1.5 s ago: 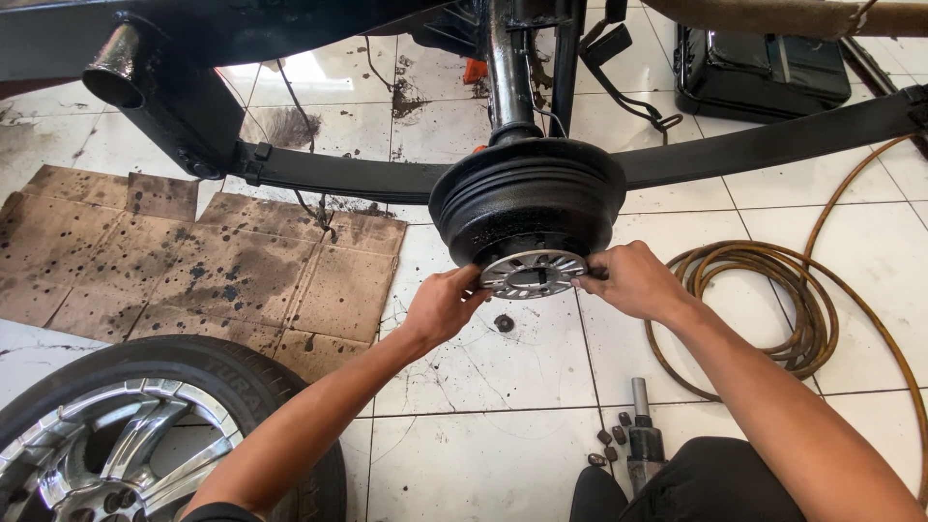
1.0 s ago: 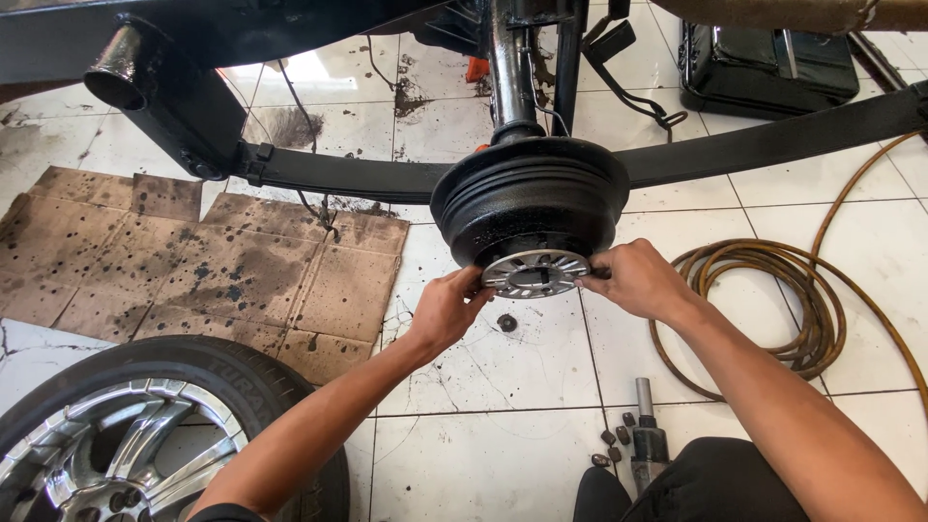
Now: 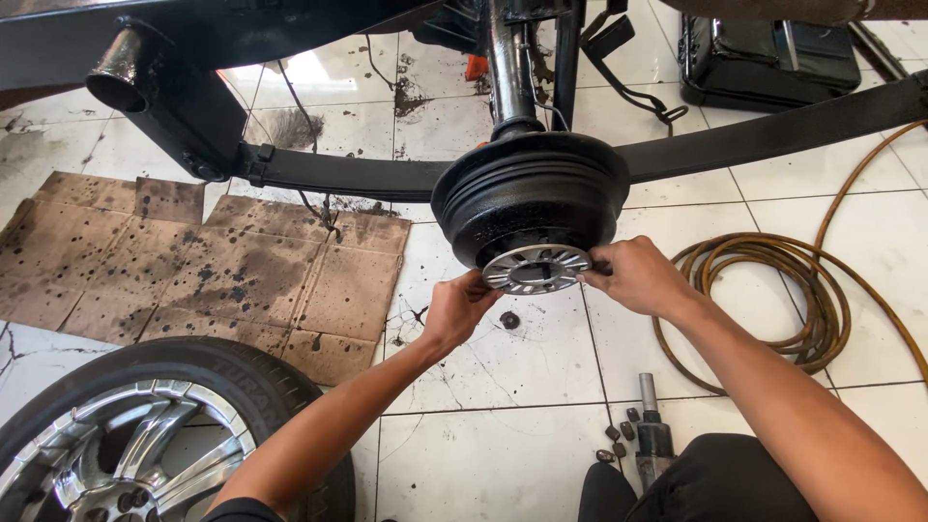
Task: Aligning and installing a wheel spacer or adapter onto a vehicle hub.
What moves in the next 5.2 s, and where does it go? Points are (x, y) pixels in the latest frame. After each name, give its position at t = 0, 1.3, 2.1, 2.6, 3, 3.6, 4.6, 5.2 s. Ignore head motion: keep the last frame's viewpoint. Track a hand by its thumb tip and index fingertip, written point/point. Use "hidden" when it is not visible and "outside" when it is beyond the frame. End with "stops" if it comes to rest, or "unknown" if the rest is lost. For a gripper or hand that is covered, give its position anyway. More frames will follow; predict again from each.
left hand: (499, 293)/(495, 283) (499, 289)/(492, 277) (517, 267)/(513, 249) (517, 264)/(511, 250) (513, 265)/(501, 254) (495, 274)/(492, 256) (505, 295)/(498, 285) (506, 297)/(500, 285)
right hand: (582, 276)/(591, 272) (586, 281)/(588, 271) (589, 285)/(594, 281) (589, 285)/(597, 283) (588, 283)/(596, 284) (587, 281)/(597, 280) (568, 293)/(581, 287) (568, 291)/(583, 296)

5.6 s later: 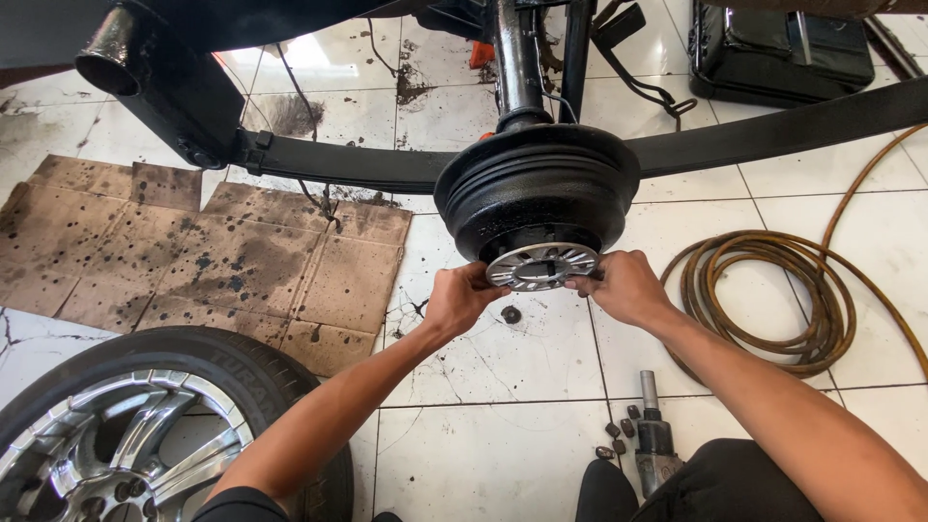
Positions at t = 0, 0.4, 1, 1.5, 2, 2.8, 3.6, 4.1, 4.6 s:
left hand: (504, 291)/(498, 279) (503, 290)/(499, 275) (503, 288)/(498, 280) (503, 288)/(499, 274) (504, 285)/(498, 271) (498, 281)/(493, 274) (499, 280)/(492, 280) (498, 278)/(487, 262) (502, 267)/(496, 254)
right hand: (567, 286)/(583, 290) (567, 286)/(574, 285) (568, 288)/(575, 284) (568, 288)/(578, 285) (567, 287)/(579, 285) (568, 284)/(581, 287) (570, 285)/(585, 295) (569, 282)/(578, 281) (577, 278)/(588, 272)

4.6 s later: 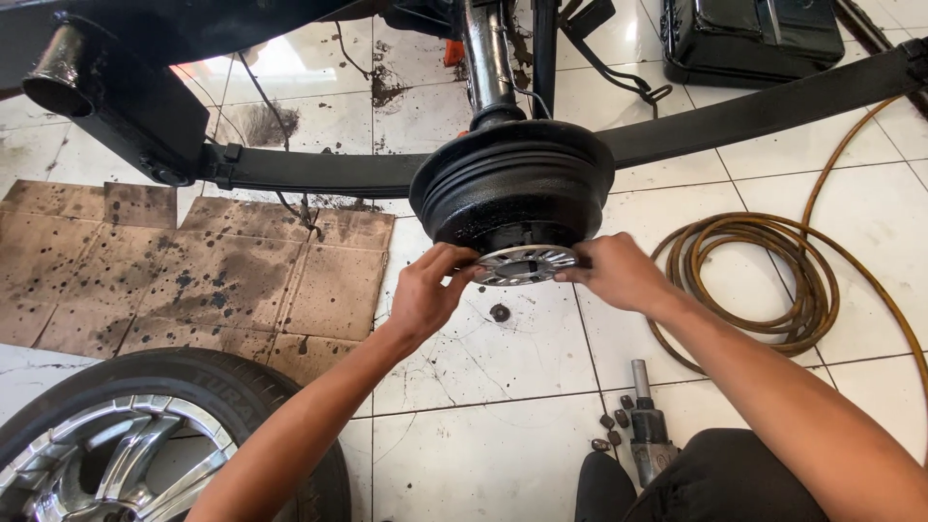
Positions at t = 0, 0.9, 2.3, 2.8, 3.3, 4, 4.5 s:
right hand: (559, 277)/(570, 270) (570, 257)/(566, 246) (556, 267)/(549, 249) (566, 266)/(564, 256) (563, 267)/(564, 256) (557, 276)/(567, 252) (558, 274)/(566, 249)

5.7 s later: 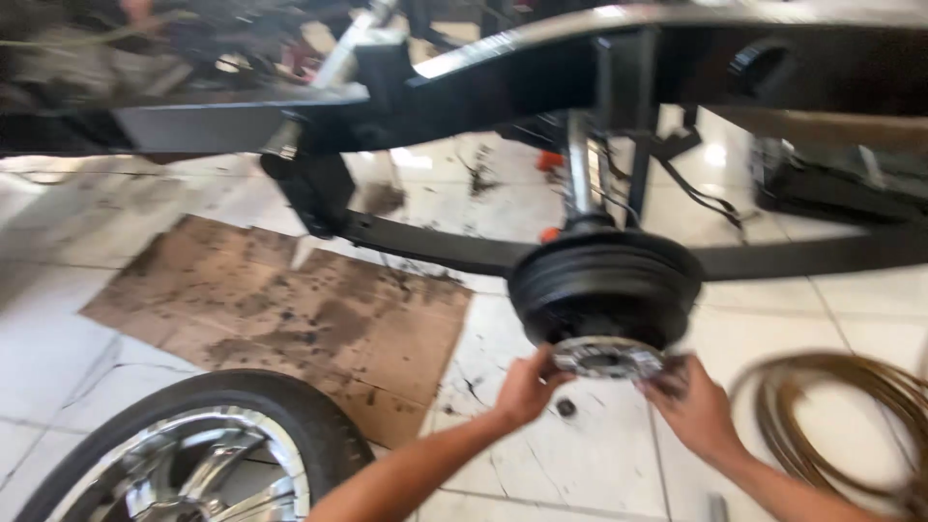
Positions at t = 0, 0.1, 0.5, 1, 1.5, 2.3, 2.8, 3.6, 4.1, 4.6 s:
silver slotted wheel spacer: (606, 357) (618, 367) (619, 381) (618, 379) (650, 389) (623, 382) (622, 374) (618, 387) (615, 375) (610, 369)
left hand: (572, 380)/(555, 365) (579, 380)/(562, 368) (578, 390)/(568, 368) (580, 393)/(569, 379) (582, 397)/(588, 402) (564, 365)/(571, 365) (594, 408)/(589, 391) (576, 371)/(570, 362) (571, 369)/(566, 360) (564, 365)/(561, 353)
right hand: (638, 388)/(666, 368) (641, 394)/(658, 376) (646, 392)/(649, 372) (654, 403)/(659, 391) (753, 379)/(738, 337) (725, 373)/(686, 342) (678, 362)/(669, 363) (663, 371)/(664, 371) (668, 363)/(659, 345) (664, 362)/(656, 341)

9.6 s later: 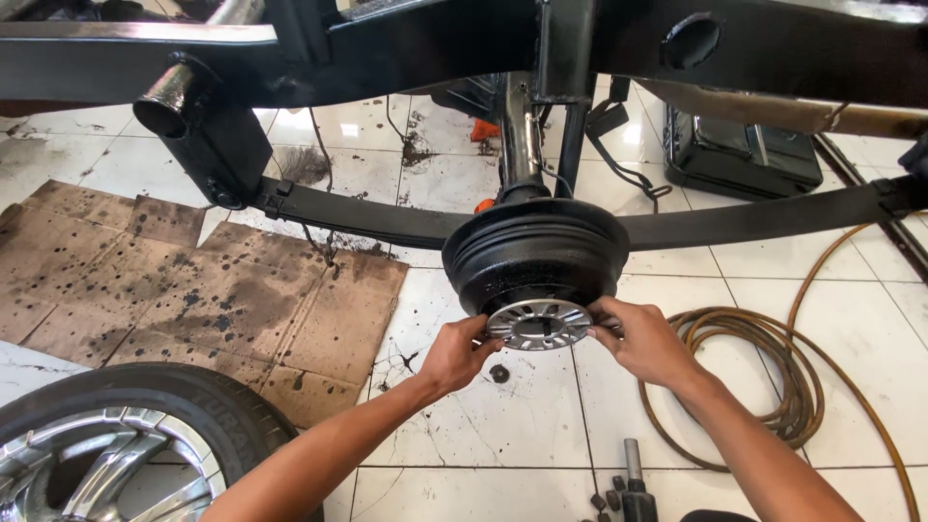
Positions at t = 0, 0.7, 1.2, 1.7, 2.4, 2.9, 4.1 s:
silver slotted wheel spacer: (538, 323) (538, 328) (539, 343) (544, 335) (540, 329) (540, 325) (541, 321)
left hand: (501, 342)/(489, 336) (502, 348)/(497, 340) (505, 370)/(503, 362) (508, 334)/(503, 326) (503, 327)/(495, 317) (499, 322)/(495, 313) (494, 322)/(491, 306)

